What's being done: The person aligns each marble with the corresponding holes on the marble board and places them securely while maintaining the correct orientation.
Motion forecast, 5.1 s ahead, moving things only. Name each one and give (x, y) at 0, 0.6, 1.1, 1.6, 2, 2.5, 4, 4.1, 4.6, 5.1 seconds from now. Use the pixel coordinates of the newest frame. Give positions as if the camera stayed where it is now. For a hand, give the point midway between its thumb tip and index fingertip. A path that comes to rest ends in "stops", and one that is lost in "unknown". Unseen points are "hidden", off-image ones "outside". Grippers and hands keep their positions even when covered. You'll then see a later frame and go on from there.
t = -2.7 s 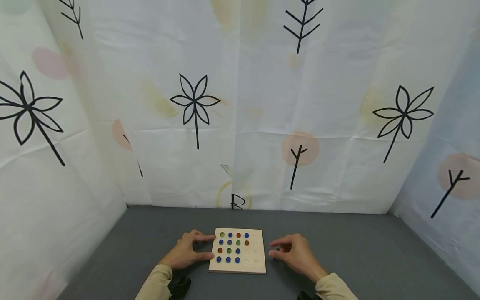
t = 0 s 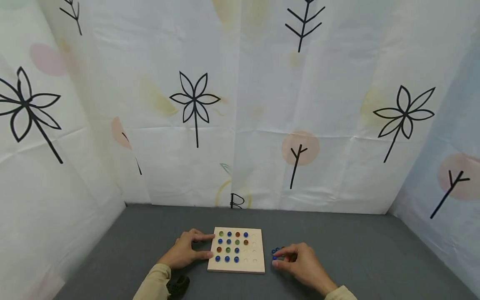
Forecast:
dark blue marble: (275, 258) (270, 256) (269, 256) (261, 254) (254, 251) (248, 249) stops
right hand: (273, 264) (268, 262) (265, 260) (258, 258) (251, 256) (245, 253) (244, 254) (244, 254) (259, 254) (276, 256)

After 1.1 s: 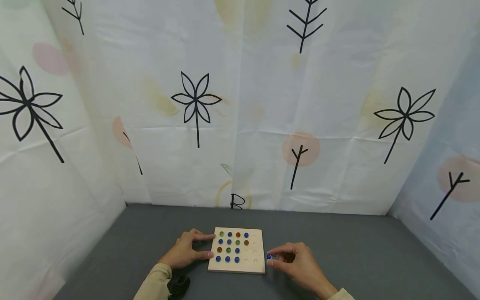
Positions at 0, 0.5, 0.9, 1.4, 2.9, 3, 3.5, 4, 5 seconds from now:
dark blue marble: (269, 257) (261, 254) (254, 252) (249, 249) stops
right hand: (266, 261) (259, 258) (251, 256) (246, 253) (244, 254) (245, 254) (259, 255) (277, 256) (286, 259)

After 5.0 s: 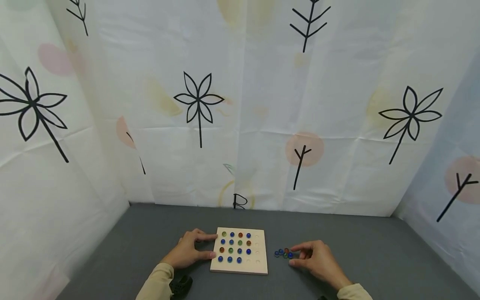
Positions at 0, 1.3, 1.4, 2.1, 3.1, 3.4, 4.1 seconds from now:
dark blue marble: (290, 256) (290, 257) (289, 257) (287, 255) (275, 258) (265, 260) (256, 260)
right hand: (289, 260) (289, 262) (288, 261) (286, 260) (273, 263) (263, 265) (252, 265)

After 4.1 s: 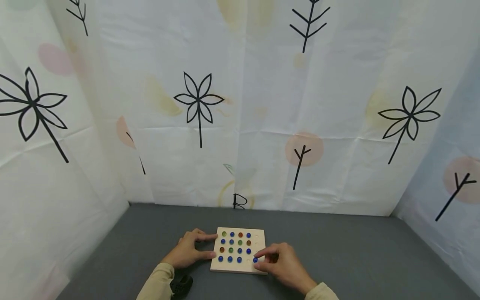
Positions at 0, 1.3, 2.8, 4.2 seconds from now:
right hand: (252, 265) (246, 266) (271, 259) (284, 261)

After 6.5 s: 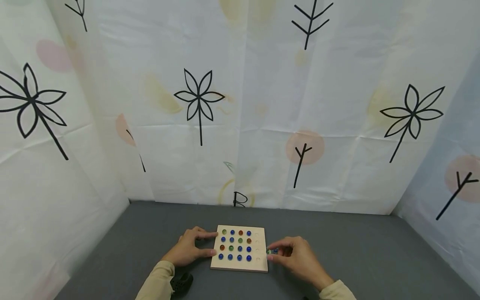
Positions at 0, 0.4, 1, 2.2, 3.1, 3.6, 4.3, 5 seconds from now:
green marble: (269, 252) (263, 249) (262, 239) (257, 234) stops
right hand: (266, 256) (260, 253) (259, 243) (255, 237) (258, 236) (273, 237) (286, 250) (286, 254)

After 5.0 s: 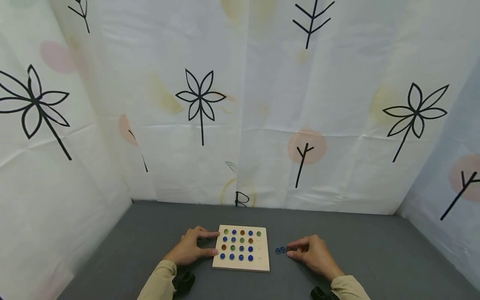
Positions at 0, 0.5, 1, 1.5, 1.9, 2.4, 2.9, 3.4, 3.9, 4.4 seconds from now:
amber-red marble: (288, 249) (288, 246) (283, 244) (278, 246) (271, 241) (263, 240) (260, 241) stops
right hand: (287, 254) (287, 250) (281, 249) (276, 250) (268, 246) (260, 245) (257, 246) (256, 246) (257, 245) (266, 244)

